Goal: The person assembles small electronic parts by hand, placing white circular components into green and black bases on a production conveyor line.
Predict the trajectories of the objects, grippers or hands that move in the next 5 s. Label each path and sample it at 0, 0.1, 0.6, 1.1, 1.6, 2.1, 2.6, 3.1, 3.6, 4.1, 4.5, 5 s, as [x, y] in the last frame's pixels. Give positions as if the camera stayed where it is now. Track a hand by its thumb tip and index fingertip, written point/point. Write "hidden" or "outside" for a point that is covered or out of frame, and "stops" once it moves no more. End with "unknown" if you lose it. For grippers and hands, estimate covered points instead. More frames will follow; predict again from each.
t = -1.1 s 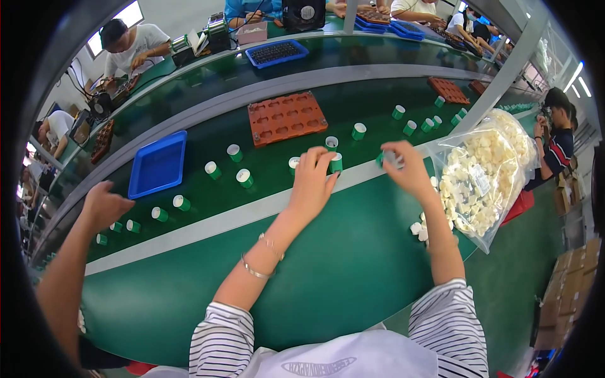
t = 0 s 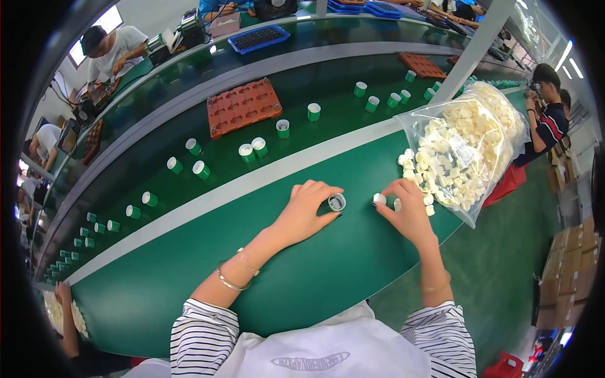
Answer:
green cylindrical base: [337, 202] [329, 211] [329, 204] [334, 215] [341, 214] [340, 205] [342, 203] [344, 201] [346, 198] [348, 197] [347, 196] [317, 130]
white circular component: [379, 199] [364, 201] [354, 202] [330, 194] [339, 196] [349, 192] [342, 198] [344, 196] [346, 195] [349, 195] [348, 193] [317, 125]
left hand: [333, 215]/[338, 192] [326, 224]/[335, 199] [331, 223]/[332, 199] [339, 228]/[340, 208] [343, 231]/[344, 209] [341, 221]/[345, 202] [342, 218]/[345, 198] [346, 216]/[347, 196] [348, 213]/[351, 194] [348, 212]/[352, 194] [349, 212]/[351, 193] [342, 200]/[340, 175]
right hand: [375, 207]/[383, 197] [364, 207]/[377, 200] [364, 216]/[360, 198] [345, 205]/[336, 189] [354, 205]/[342, 192] [362, 204]/[354, 190] [352, 211]/[348, 196] [354, 210]/[347, 193] [364, 212]/[353, 201] [364, 211]/[353, 201] [360, 211]/[355, 204] [324, 129]/[321, 120]

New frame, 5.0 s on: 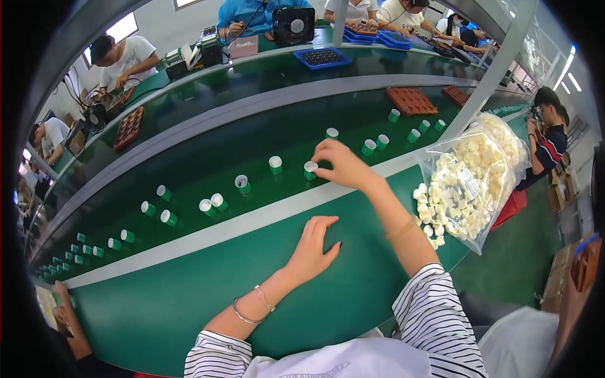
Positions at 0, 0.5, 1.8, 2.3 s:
white circular component: [310, 166] [300, 175] stops
green cylindrical base: [369, 147] [373, 154] [355, 189] [371, 252]
left hand: [337, 245]/[336, 219] [337, 241]/[338, 219] [340, 239]/[333, 209] [349, 271]/[357, 249]
right hand: [321, 168]/[319, 157] [374, 151]/[368, 138] [353, 195]/[353, 175] [417, 242]/[420, 229]

